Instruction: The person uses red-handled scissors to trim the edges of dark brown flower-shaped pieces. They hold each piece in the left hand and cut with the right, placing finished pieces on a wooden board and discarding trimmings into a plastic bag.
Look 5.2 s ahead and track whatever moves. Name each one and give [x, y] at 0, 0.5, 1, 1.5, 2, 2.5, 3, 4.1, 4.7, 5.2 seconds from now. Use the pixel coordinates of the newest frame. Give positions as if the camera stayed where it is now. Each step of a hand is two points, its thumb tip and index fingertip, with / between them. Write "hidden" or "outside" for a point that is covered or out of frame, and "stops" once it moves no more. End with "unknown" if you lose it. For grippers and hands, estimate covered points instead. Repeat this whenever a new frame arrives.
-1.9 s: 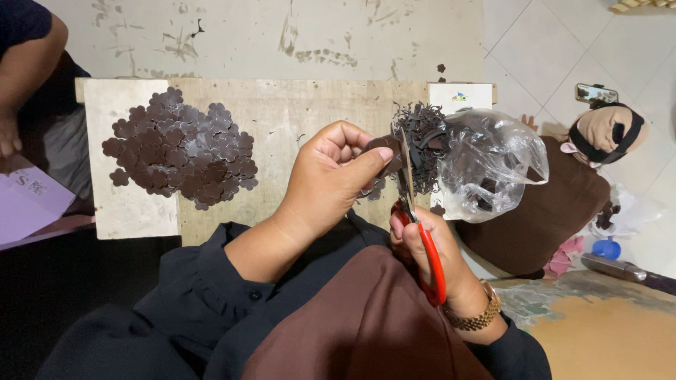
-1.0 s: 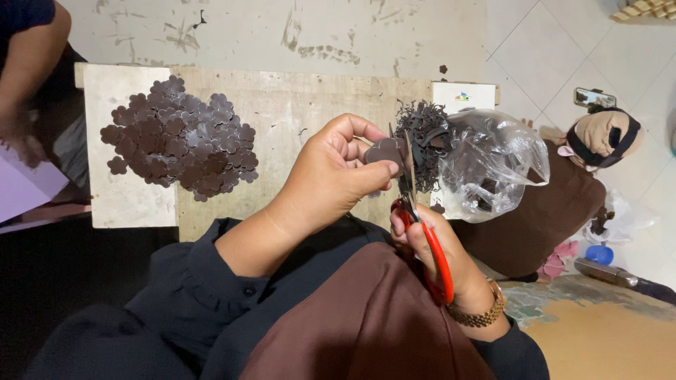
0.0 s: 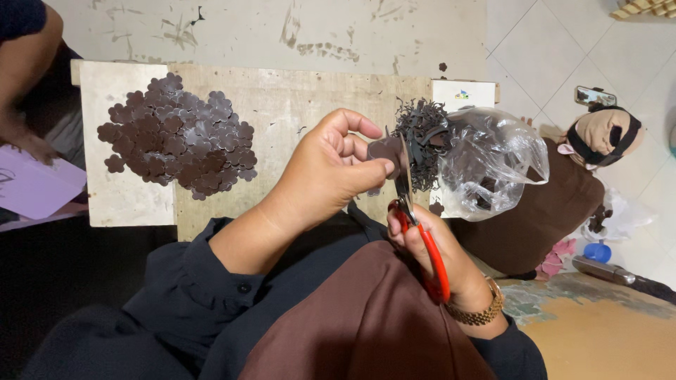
dark brown flower-shaped piece: [387, 157] [389, 162] [393, 168] [399, 173] [399, 170] [396, 165] [390, 165] [374, 158] [376, 160] [379, 162]
left hand: [387, 165]/[378, 136] [394, 165]/[384, 150] [394, 168]/[393, 163] [399, 173]/[397, 177] [399, 169]/[397, 172] [394, 165]/[396, 161] [387, 161]/[389, 161] [383, 156]/[383, 156] [386, 156]/[383, 161] [390, 158]/[389, 161]
right hand: [412, 229]/[396, 236] [413, 227]/[394, 233] [420, 228]/[387, 227] [425, 226]/[383, 218] [420, 218]/[385, 208] [417, 216]/[394, 222] [411, 220]/[394, 228] [409, 222]/[390, 230] stops

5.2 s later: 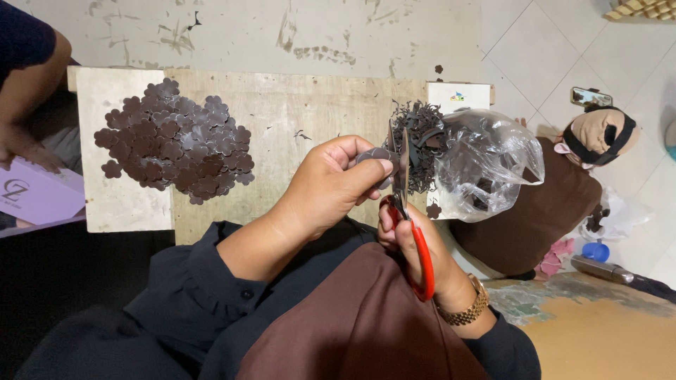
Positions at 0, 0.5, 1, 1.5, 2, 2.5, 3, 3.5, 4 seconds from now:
dark brown flower-shaped piece: [376, 166] [373, 159] [371, 155] [369, 157] [373, 160] [372, 159] [375, 161] [379, 169] [393, 185]
left hand: [386, 163]/[386, 165] [379, 156]/[379, 157] [380, 162]/[377, 148] [379, 165]/[370, 143] [380, 168]/[371, 140] [375, 166]/[363, 139] [380, 167]/[368, 142] [384, 174]/[377, 168] [396, 187]/[393, 192]
right hand: [403, 224]/[384, 230] [405, 225]/[389, 232] [403, 227]/[389, 234] [399, 227]/[388, 236] [399, 231]/[386, 235] [398, 229]/[387, 237] [400, 230]/[386, 236] [403, 235]/[378, 227] [419, 235]/[375, 223]

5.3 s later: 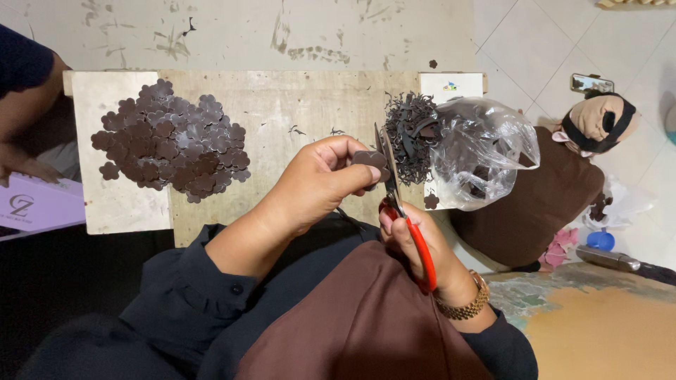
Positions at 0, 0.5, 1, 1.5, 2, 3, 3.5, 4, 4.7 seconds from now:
red-handled scissors: [395, 201] [423, 171] [419, 162] [407, 153] [405, 151] [407, 144] [408, 146] [404, 143] [399, 138]
dark brown flower-shaped piece: [371, 166] [373, 184] [361, 184] [350, 175] [351, 172] [354, 167] [356, 169] [354, 168] [350, 165]
left hand: [374, 173]/[373, 169] [373, 192]/[374, 160] [282, 194]/[277, 170] [247, 272]/[241, 281] [246, 289]/[241, 297] [250, 288]/[246, 297] [249, 280]/[246, 291] [240, 286]/[237, 298] [228, 285]/[222, 297]
right hand: [399, 222]/[388, 234] [378, 200]/[396, 191] [372, 188]/[390, 183] [363, 182]/[379, 177] [365, 177]/[379, 173] [365, 170]/[379, 166] [368, 170]/[382, 166] [365, 170]/[380, 166] [362, 166]/[375, 161]

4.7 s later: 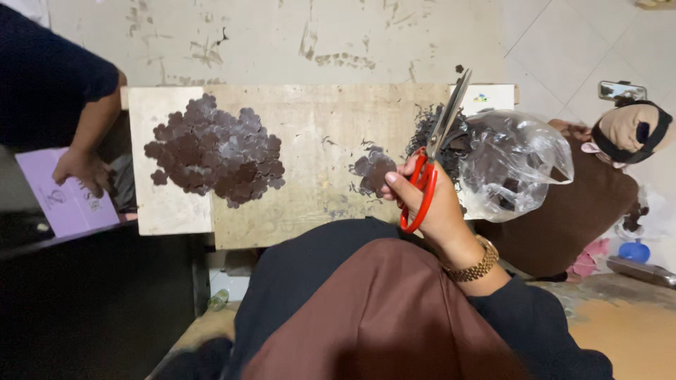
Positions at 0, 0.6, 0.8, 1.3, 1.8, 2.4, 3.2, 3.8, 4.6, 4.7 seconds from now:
red-handled scissors: [431, 151] [473, 120] [466, 127] [408, 178] [411, 182] [409, 179] [403, 182] stops
dark brown flower-shaped piece: [381, 176] [403, 135] [394, 127] [380, 135] [386, 139] [384, 136] [378, 140] stops
left hand: [258, 285]/[252, 297] [413, 150]/[412, 128] [398, 124]/[400, 122] [385, 139]/[387, 132] [394, 146]/[387, 136] [390, 143]/[384, 134] [381, 146]/[375, 129] [377, 145]/[369, 127] [375, 146]/[367, 134] [375, 146]/[368, 139]
right hand: [394, 178]/[406, 173] [415, 146]/[433, 144] [410, 154]/[426, 151] [401, 205]/[385, 185] [407, 209]/[387, 197] [413, 200]/[395, 210] [411, 206]/[392, 213] [413, 201]/[398, 215] [409, 203]/[394, 215] [408, 204]/[392, 213]

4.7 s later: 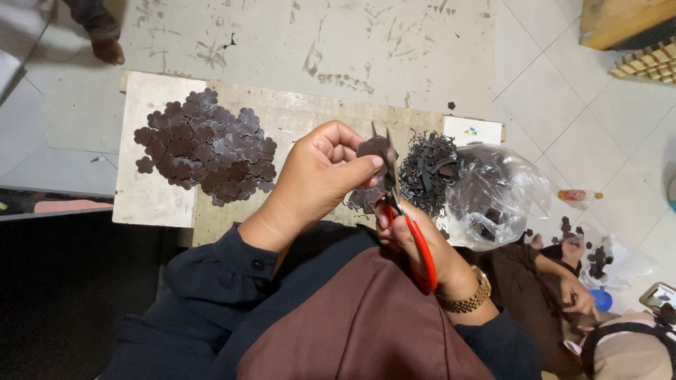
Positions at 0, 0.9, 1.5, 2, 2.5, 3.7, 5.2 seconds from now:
dark brown flower-shaped piece: [375, 155] [387, 174] [384, 171] [379, 164] [369, 163] [362, 157] [362, 150]
left hand: [376, 160]/[369, 152] [391, 174]/[390, 175] [388, 171]/[383, 170] [381, 161]/[384, 162] [375, 159]/[377, 163] [369, 156]/[373, 159] [369, 152]/[370, 152]
right hand: [401, 219]/[383, 229] [413, 227]/[370, 206] [405, 213]/[381, 224] [403, 214]/[385, 226] [399, 219]/[377, 224] [397, 214]/[382, 229] [393, 210]/[379, 225]

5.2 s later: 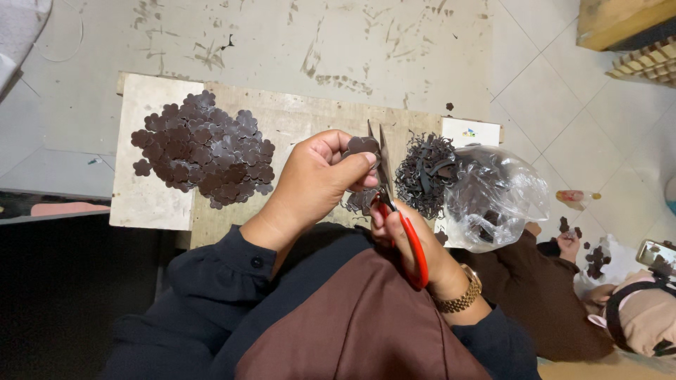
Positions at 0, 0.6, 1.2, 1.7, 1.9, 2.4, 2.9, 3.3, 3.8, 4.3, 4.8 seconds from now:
dark brown flower-shaped piece: [361, 153] [358, 148] [360, 152] [360, 150] [361, 151] [368, 162] [373, 167] [373, 166] [372, 170] [371, 165] [377, 170]
left hand: [369, 155]/[370, 155] [361, 152]/[362, 145] [365, 158]/[358, 148] [362, 155]/[354, 146] [360, 155]/[352, 144] [371, 165]/[367, 160] [377, 171]/[375, 169] [376, 169]/[376, 166] [376, 174]/[378, 171] [372, 163]/[376, 162] [378, 169]/[379, 169]
right hand: [393, 214]/[378, 228] [390, 214]/[379, 229] [393, 214]/[377, 229] [391, 215]/[377, 230] [389, 216]/[378, 231] [395, 221]/[366, 222] [399, 223]/[365, 203] [399, 216]/[364, 207] [397, 226]/[360, 205] [395, 217]/[364, 218] [399, 211]/[370, 218]

